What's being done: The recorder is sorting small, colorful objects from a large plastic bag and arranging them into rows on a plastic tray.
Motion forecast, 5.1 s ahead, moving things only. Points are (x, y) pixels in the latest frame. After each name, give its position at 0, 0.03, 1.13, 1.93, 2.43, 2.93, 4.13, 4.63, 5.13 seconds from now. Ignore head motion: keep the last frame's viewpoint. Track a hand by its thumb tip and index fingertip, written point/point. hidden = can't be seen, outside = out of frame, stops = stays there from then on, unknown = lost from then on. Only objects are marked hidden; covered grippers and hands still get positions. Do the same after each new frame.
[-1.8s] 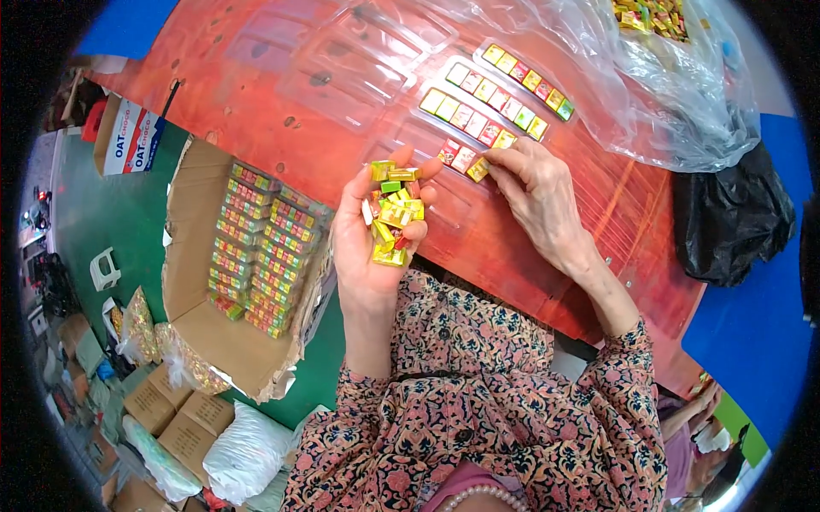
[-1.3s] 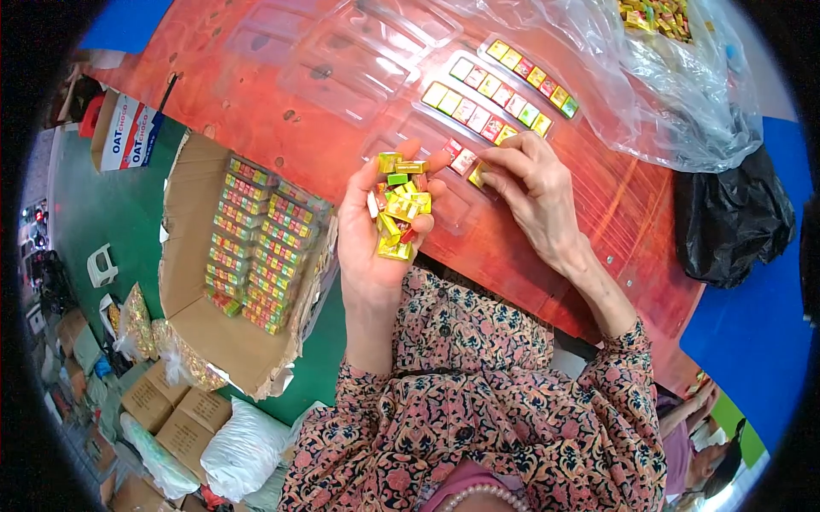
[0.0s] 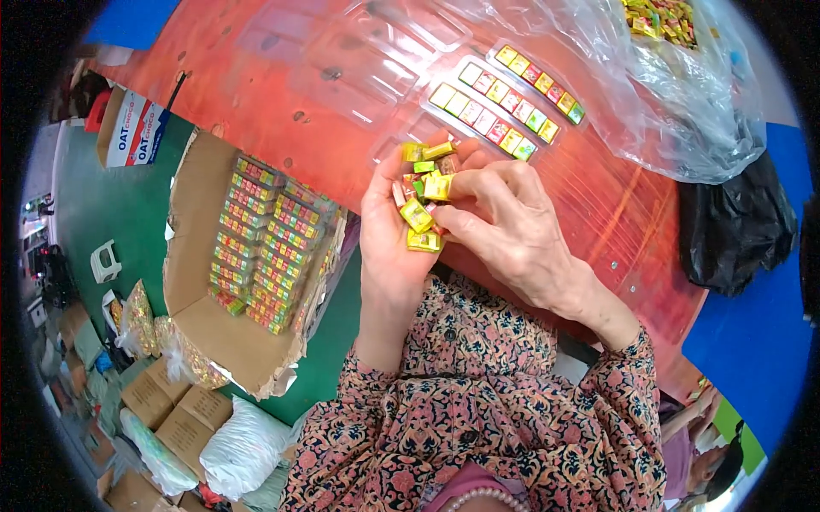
handful of wrapped candies: (424, 195) (426, 194) (411, 194) (372, 199) (375, 199) (379, 202) (376, 203) (387, 203) (428, 212)
yellow wrapped candy: hidden hidden (499, 190) (496, 192) (494, 193) (477, 178) (484, 174) (478, 170) (478, 170)
red wrapped candy: hidden hidden (515, 171) (473, 171) (475, 168) (466, 165) stops
left hand: (398, 152)/(442, 132) (397, 153)/(441, 133) (375, 162)/(431, 147) (336, 170)/(381, 148) (339, 169)/(384, 153) (343, 173)/(384, 149) (340, 176)/(383, 153) (349, 173)/(396, 155) (403, 169)/(442, 153)
right hand: (465, 236)/(449, 208) (465, 236)/(449, 210) (526, 182)/(529, 166) (485, 185)/(490, 175) (508, 202)/(514, 191) (490, 188)/(493, 171) (503, 191)/(505, 179) (499, 191)/(505, 182) (448, 206)/(449, 187)

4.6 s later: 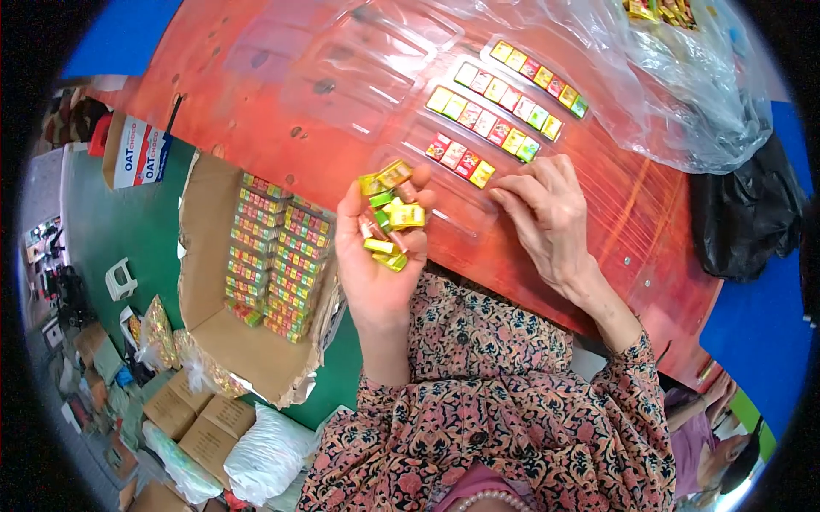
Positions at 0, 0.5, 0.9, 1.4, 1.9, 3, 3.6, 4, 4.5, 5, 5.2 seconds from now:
handful of wrapped candies: (389, 214) (430, 221) (435, 222) (386, 217) (410, 218) (421, 212) (419, 211) (420, 224) (359, 250) (373, 245) (373, 246)
green wrapped candy: hidden (433, 198) (463, 192) (491, 186) (489, 182) hidden hidden hidden (493, 189) stops
green wrapped candy: hidden hidden hidden hidden hidden (413, 209) (421, 204) (434, 210) (438, 127) (419, 135) (417, 137)
left hand: (349, 187)/(394, 165) (402, 180)/(439, 160) (401, 184)/(436, 166) (346, 189)/(390, 166) (371, 186)/(426, 168) (371, 179)/(424, 147) (358, 179)/(423, 138) (372, 187)/(430, 148) (326, 218)/(351, 197) (342, 214)/(369, 195) (342, 212)/(371, 196)
right hand: (502, 193)/(507, 184) (449, 215)/(448, 197) (458, 201)/(456, 186) (507, 182)/(512, 168) (511, 187)/(513, 177) (477, 217)/(470, 197) (450, 245)/(447, 224) (458, 213)/(450, 185) (451, 136)/(449, 114) (434, 138)/(425, 119) (434, 134)/(427, 119)

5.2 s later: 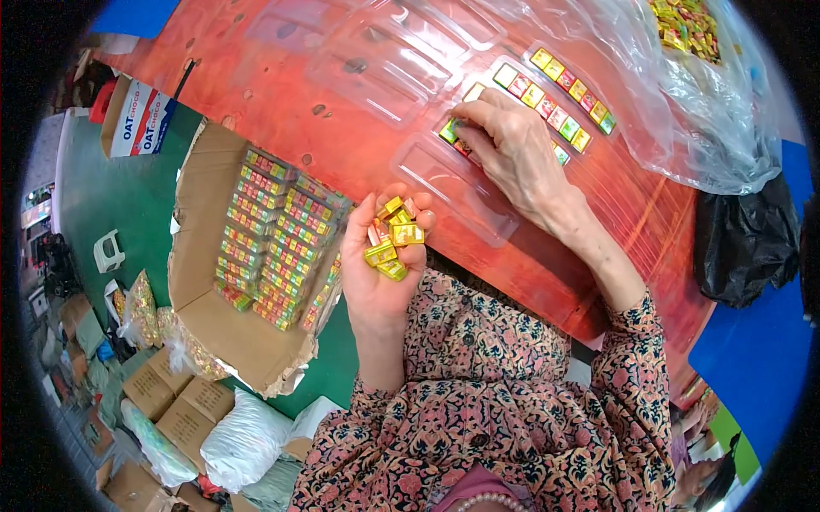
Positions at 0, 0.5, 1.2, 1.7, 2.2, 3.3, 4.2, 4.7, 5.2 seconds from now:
handful of wrapped candies: (392, 237) (389, 236) (383, 238) (387, 237) (389, 236) (361, 238) (434, 273) (407, 257) (410, 257)
green wrapped candy: (451, 131) (488, 119) stops
yellow wrapped candy: hidden hidden (560, 160) (451, 120) (445, 122) (473, 109) stops
yellow wrapped candy: hidden hidden hidden hidden hidden hidden (432, 247) (435, 178) (435, 171)
clear plastic tray: (483, 156) (483, 156) (483, 156) (483, 156) (483, 156) (488, 161) (514, 140) stops
left hand: (361, 199)/(396, 184) (360, 199)/(392, 184) (355, 201)/(384, 185) (357, 200)/(389, 184) (360, 200)/(393, 183) (331, 206)/(360, 184) (402, 217)/(438, 222) (376, 216)/(423, 202) (362, 214)/(428, 197)
right hand: (467, 130)/(461, 114) (502, 106)/(494, 93) (553, 165)/(546, 142) (459, 114)/(461, 102) (458, 114)/(458, 102) (517, 182)/(515, 167) (452, 251)/(451, 243) (459, 181)/(444, 170) (449, 222)/(436, 209)

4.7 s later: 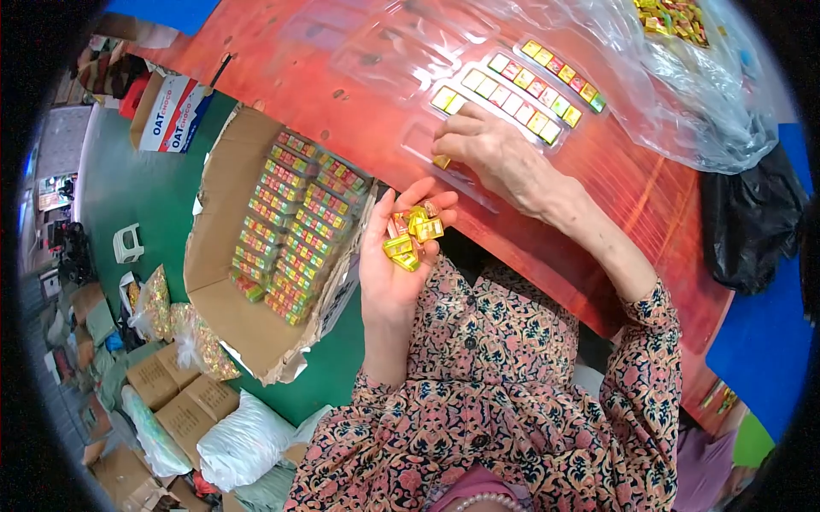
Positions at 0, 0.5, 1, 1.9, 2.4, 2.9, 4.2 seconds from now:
left hand: (384, 193)/(429, 181) (370, 190)/(433, 175) (386, 186)/(448, 176) (374, 182)/(440, 162) (386, 190)/(445, 178) (372, 187)/(437, 172) (377, 193)/(421, 190)
right hand: (463, 162)/(448, 149) (449, 190)/(437, 177) (466, 188)/(458, 183) (467, 173)/(463, 160) (460, 159)/(459, 155) (469, 158)/(476, 154) (669, 17)/(671, 16)

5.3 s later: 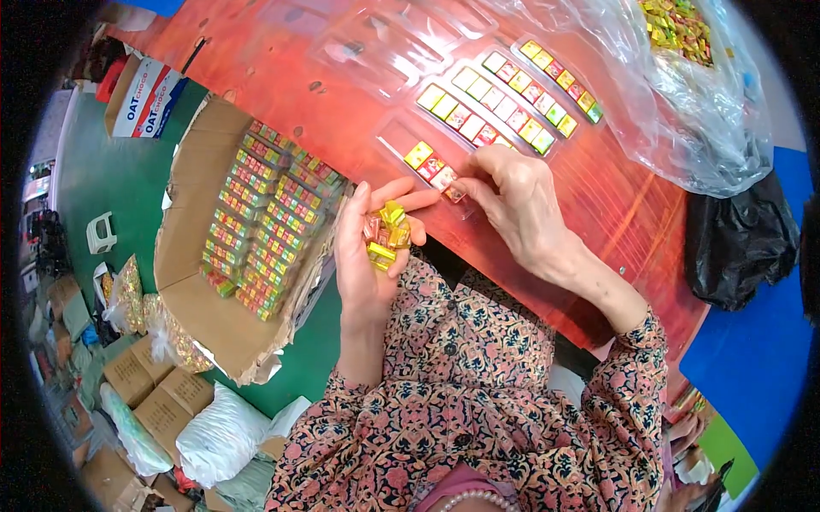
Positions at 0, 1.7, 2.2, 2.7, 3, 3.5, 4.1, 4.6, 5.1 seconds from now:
handful of wrapped candies: (387, 234) (414, 256) (435, 265) (406, 249) (403, 245) (380, 216) (369, 212) (389, 207) (385, 218)
yellow wrapped candy: hidden (454, 212) (459, 218) (461, 202) (458, 198) stops
yellow wrapped candy: hidden hidden hidden hidden hidden hidden hidden (378, 220) (374, 242)
left hand: (354, 185)/(406, 181) (413, 203)/(444, 205) (438, 215)/(449, 223) (395, 199)/(425, 200) (390, 196)/(421, 195) (372, 160)/(394, 152) (342, 159)/(397, 154) (357, 165)/(408, 139) (353, 186)/(405, 153)
right hand: (464, 187)/(470, 179) (471, 209)/(468, 198) (470, 237)/(470, 207) (475, 203)/(483, 192) (474, 207)/(481, 196) (482, 221)/(474, 207) (478, 218)/(473, 200) (428, 234)/(427, 205) (393, 261)/(383, 236)

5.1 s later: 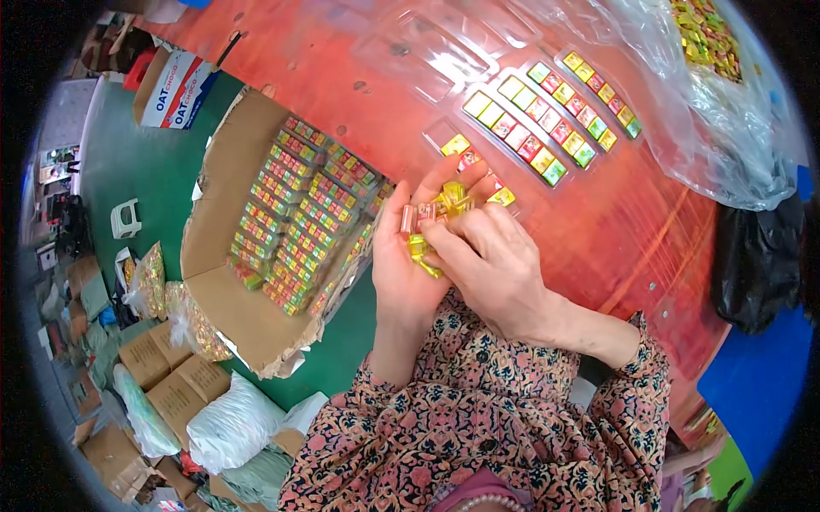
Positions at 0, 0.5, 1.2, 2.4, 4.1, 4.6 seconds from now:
handful of wrapped candies: (432, 220) (421, 230) (385, 220) (389, 210) (431, 222) (440, 191)
yellow wrapped candy: (419, 243) (455, 212) hidden hidden hidden hidden
left hand: (401, 186)/(455, 156) (393, 199)/(426, 183) (377, 186)/(392, 179) (375, 175)/(397, 169) (422, 180)/(446, 172) (439, 151)/(443, 138)
right hand: (437, 264)/(430, 238) (472, 226)/(468, 204) (682, 77)/(650, 70) (703, 54)/(703, 52) (470, 139)/(459, 123) (532, 221)/(536, 208)

